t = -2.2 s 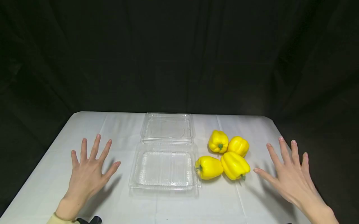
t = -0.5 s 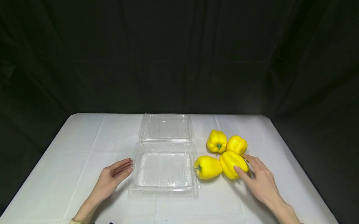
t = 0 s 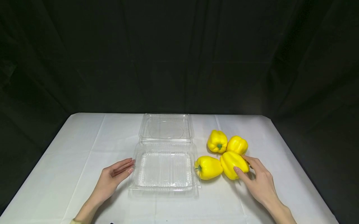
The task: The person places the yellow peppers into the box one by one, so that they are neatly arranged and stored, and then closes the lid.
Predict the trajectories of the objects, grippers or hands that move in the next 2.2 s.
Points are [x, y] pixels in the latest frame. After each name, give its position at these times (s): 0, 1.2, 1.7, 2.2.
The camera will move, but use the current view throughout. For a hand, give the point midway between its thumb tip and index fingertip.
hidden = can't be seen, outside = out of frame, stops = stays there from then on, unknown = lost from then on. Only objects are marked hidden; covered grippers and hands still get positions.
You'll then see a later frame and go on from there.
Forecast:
yellow bell pepper: [234, 166] [237, 163] [233, 160] [224, 156]
right hand: [242, 159] [244, 159] [241, 158] [234, 154]

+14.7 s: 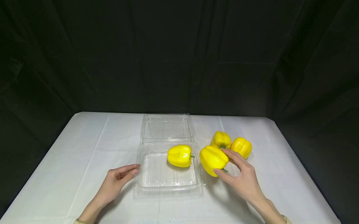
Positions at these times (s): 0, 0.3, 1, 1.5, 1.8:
yellow bell pepper: [214, 161] [211, 161] [204, 162] [196, 163] hidden
right hand: [223, 157] [220, 157] [214, 158] [206, 159] unknown

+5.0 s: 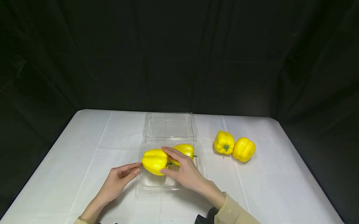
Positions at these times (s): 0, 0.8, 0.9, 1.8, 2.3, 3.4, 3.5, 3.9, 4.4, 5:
right hand: [169, 157] [169, 158] [169, 158] [170, 155] [172, 154] [173, 153] [173, 153] [173, 153] [175, 152] [187, 154]

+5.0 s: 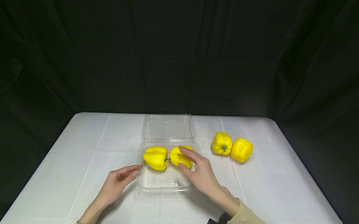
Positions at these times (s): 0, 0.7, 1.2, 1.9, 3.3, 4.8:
right hand: [186, 155] [202, 151] [210, 151] [222, 147] [231, 144] [227, 139]

